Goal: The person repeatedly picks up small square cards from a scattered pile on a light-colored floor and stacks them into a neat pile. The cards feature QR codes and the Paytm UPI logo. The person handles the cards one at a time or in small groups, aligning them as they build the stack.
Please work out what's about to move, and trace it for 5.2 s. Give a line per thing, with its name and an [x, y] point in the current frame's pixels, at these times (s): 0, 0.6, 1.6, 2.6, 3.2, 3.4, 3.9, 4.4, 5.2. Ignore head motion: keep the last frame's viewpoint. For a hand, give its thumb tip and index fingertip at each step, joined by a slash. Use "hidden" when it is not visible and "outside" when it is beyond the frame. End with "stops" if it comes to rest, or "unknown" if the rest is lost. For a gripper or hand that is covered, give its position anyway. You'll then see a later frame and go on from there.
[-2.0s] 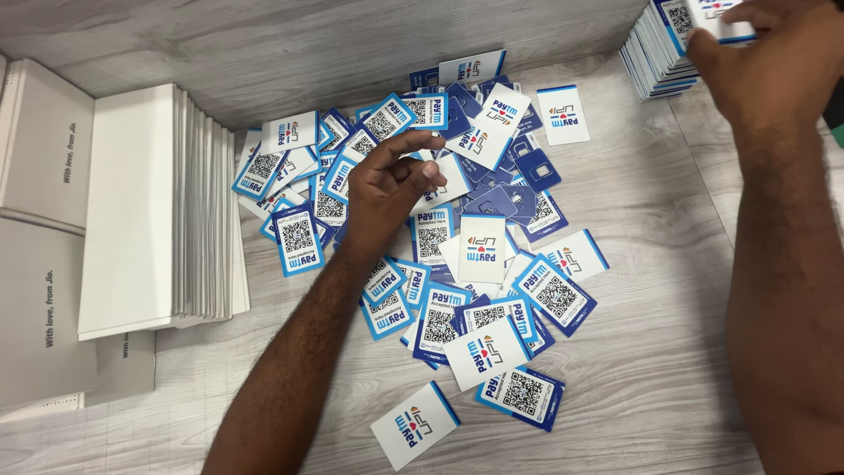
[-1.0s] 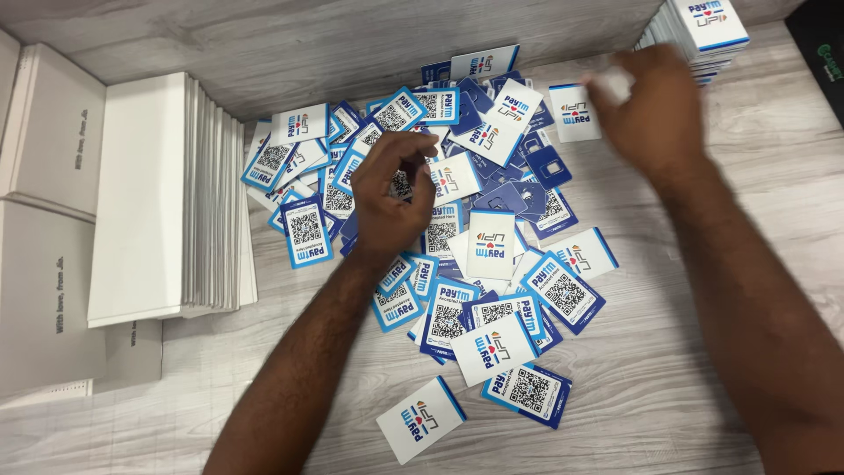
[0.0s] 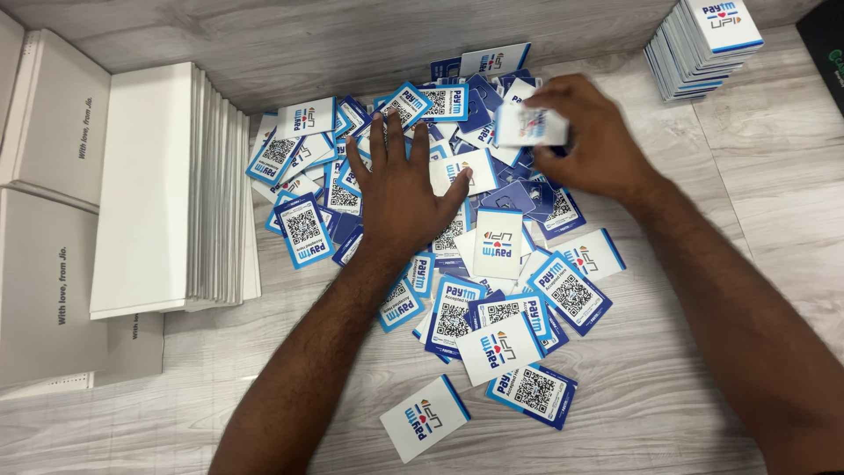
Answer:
small bunch of Paytm cards: [531, 124] [525, 137] [561, 95] [502, 149] [485, 168] [488, 161] [498, 130] [481, 167] [470, 154]
left hand: [466, 173]/[416, 126] [476, 189]/[450, 130] [468, 170]/[471, 154] [469, 178]/[475, 156] [473, 181]/[474, 127] [476, 183]/[464, 112] [470, 162]/[453, 119] [469, 163]/[465, 111] [470, 165]/[461, 110]
right hand: [541, 154]/[538, 97] [520, 182]/[524, 101] [556, 110]/[562, 73] [520, 155]/[510, 137] [500, 192]/[489, 150] [510, 165]/[505, 139] [526, 149]/[519, 126] [488, 229]/[490, 177] [484, 213]/[497, 141]

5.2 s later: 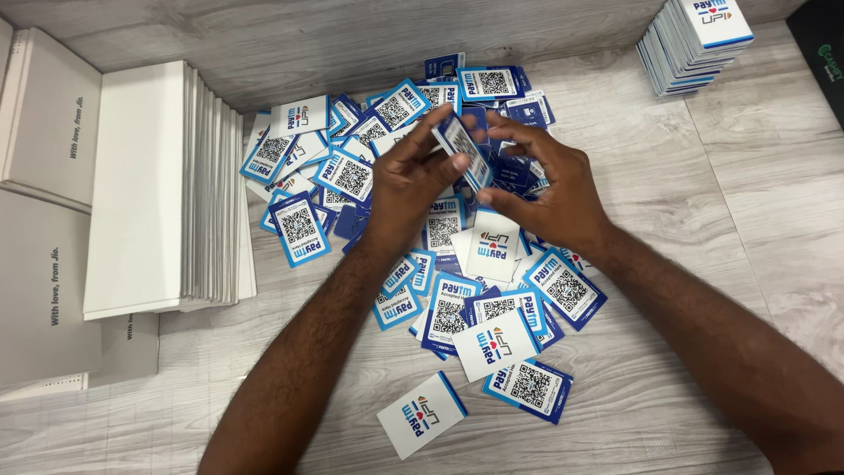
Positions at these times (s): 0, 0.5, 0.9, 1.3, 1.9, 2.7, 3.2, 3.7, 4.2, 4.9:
small bunch of Paytm cards: [463, 150] [572, 80] [748, 19] [729, 23] [719, 11] stops
small bunch of Paytm cards: [487, 83] [487, 83] [487, 83] [487, 83] [476, 84] [490, 140] [495, 136] [495, 137] [490, 148] [492, 125]
left hand: [464, 162]/[453, 106] [467, 162]/[447, 108] [466, 159]/[462, 128] [463, 154]/[464, 135] [413, 149]/[410, 117] [424, 173]/[399, 98] [431, 179]/[409, 100] [442, 212]/[426, 113] [441, 201]/[440, 106] [451, 180]/[430, 104]
right hand: [479, 210]/[490, 137] [567, 126]/[581, 88] [727, 43]/[750, 8] [707, 43]/[724, 14] [501, 111]/[485, 71] [516, 133]/[502, 135] [519, 132]/[504, 134] [518, 130]/[505, 133] [511, 139]/[501, 146] [518, 129]/[521, 109]

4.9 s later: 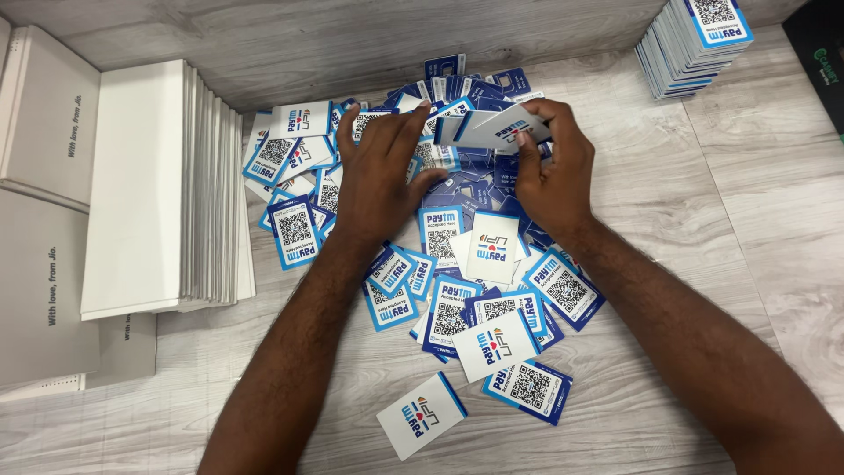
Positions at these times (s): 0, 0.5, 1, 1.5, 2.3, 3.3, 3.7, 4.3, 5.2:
small bunch of Paytm cards: [491, 128] [468, 144] [458, 158] [464, 179] [447, 137] [725, 21] stops
left hand: [449, 181]/[429, 106] [431, 153]/[432, 106] [448, 145]/[435, 103] [456, 170]/[452, 114] [445, 152]/[430, 102] [441, 149]/[442, 126] [315, 146]/[307, 115] [402, 153]/[384, 109] [453, 175]/[457, 107]
right hand: [516, 132]/[519, 112] [489, 151]/[478, 128] [460, 193]/[464, 150] [456, 236]/[465, 153] [466, 185]/[464, 150] [711, 44]/[736, 26] [490, 230]/[495, 168] [467, 184]/[476, 123] [470, 180]/[496, 83]

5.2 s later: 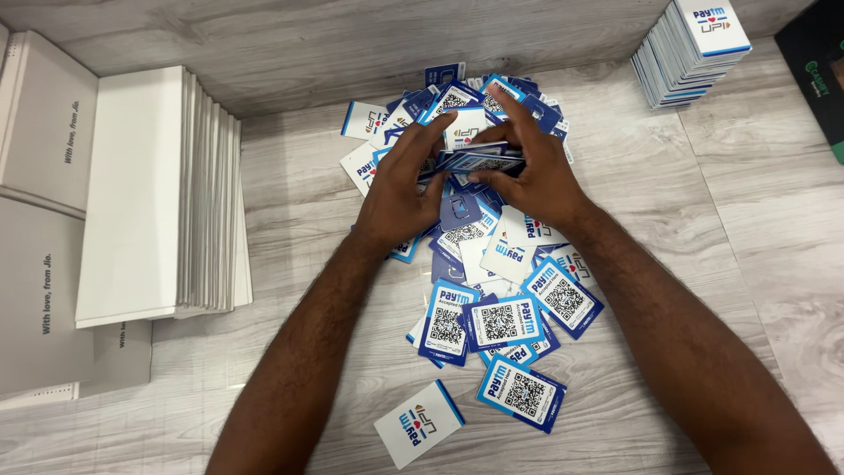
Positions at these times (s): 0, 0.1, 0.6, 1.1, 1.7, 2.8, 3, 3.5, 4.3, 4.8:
small bunch of Paytm cards: [475, 160] [478, 152] [478, 142] [474, 155] [469, 141] [446, 147] [429, 127] [490, 134] [721, 21] [718, 19]
left hand: [451, 177]/[454, 109] [456, 175]/[460, 111] [458, 173]/[451, 112] [460, 175]/[454, 124] [451, 162]/[441, 115] [445, 149]/[430, 92] [432, 135]/[412, 82] [430, 137]/[411, 93] [431, 139]/[438, 123] [392, 152]/[383, 99]
right hand: [468, 182]/[493, 86] [473, 168]/[484, 104] [481, 152]/[476, 102] [478, 165]/[463, 120] [483, 147]/[472, 111] [450, 205]/[460, 120] [451, 175]/[460, 125] [513, 168]/[517, 133] [704, 48]/[739, 28] [626, 48]/[653, 26]

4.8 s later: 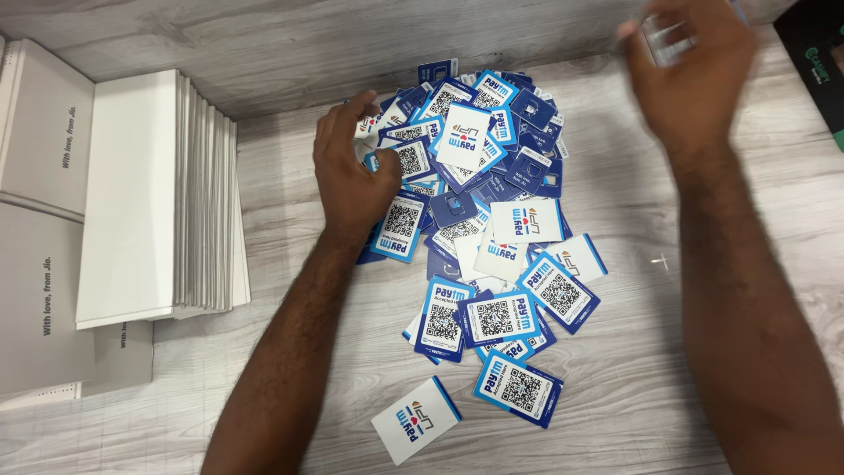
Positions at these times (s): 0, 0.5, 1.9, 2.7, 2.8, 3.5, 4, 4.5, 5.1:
small bunch of Paytm cards: [463, 136] [459, 142] [475, 135] [483, 120] [488, 121] [458, 139] [450, 144] [451, 166] [424, 125]
left hand: [383, 152]/[373, 99] [419, 182]/[407, 107] [421, 160]/[421, 127] [421, 154]/[396, 109] [410, 143]/[390, 112] [419, 145]/[411, 97] [435, 137]/[415, 94] [445, 162]/[431, 109] [429, 140]/[410, 85]
right hand: [615, 42]/[641, 20] [468, 177]/[465, 102] [473, 155]/[482, 98] [493, 132]/[500, 104] [494, 131]/[499, 107] [475, 140]/[470, 103] [457, 165]/[457, 134] [448, 222]/[451, 152] [443, 178]/[446, 124]

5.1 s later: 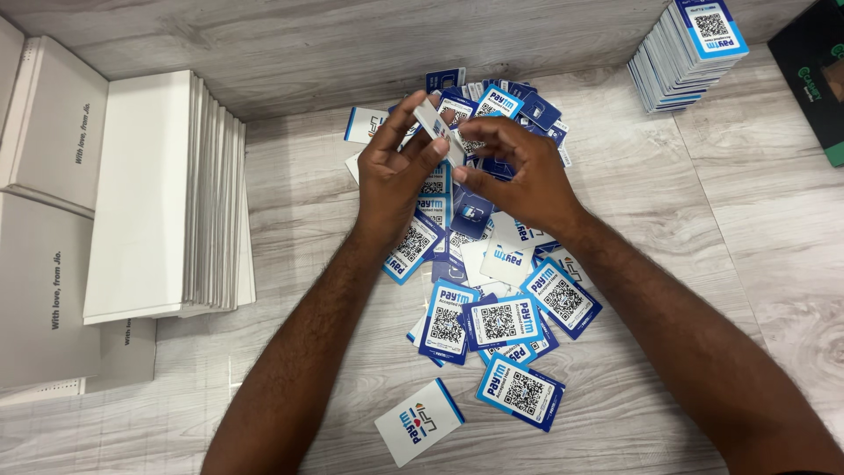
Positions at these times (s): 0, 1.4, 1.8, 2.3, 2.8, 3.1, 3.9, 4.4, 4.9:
small bunch of Paytm cards: [439, 132] [718, 15] stops
small bunch of Paytm cards: hidden [477, 138] [477, 138] [469, 153] [474, 159] [477, 149] [465, 125] [460, 132] [466, 122]
left hand: [443, 146]/[425, 93] [428, 144]/[436, 131] [430, 174]/[399, 106] [442, 179]/[414, 108] [439, 175]/[434, 108] [437, 157]/[435, 120] [427, 145]/[409, 106] [414, 144]/[410, 109] [443, 138]/[422, 97]
right hand: [455, 184]/[459, 132] [694, 49]/[739, 24] [499, 131]/[506, 91] [478, 174]/[473, 132] [476, 182]/[477, 100] [482, 167]/[474, 121] [499, 135]/[489, 114] stops

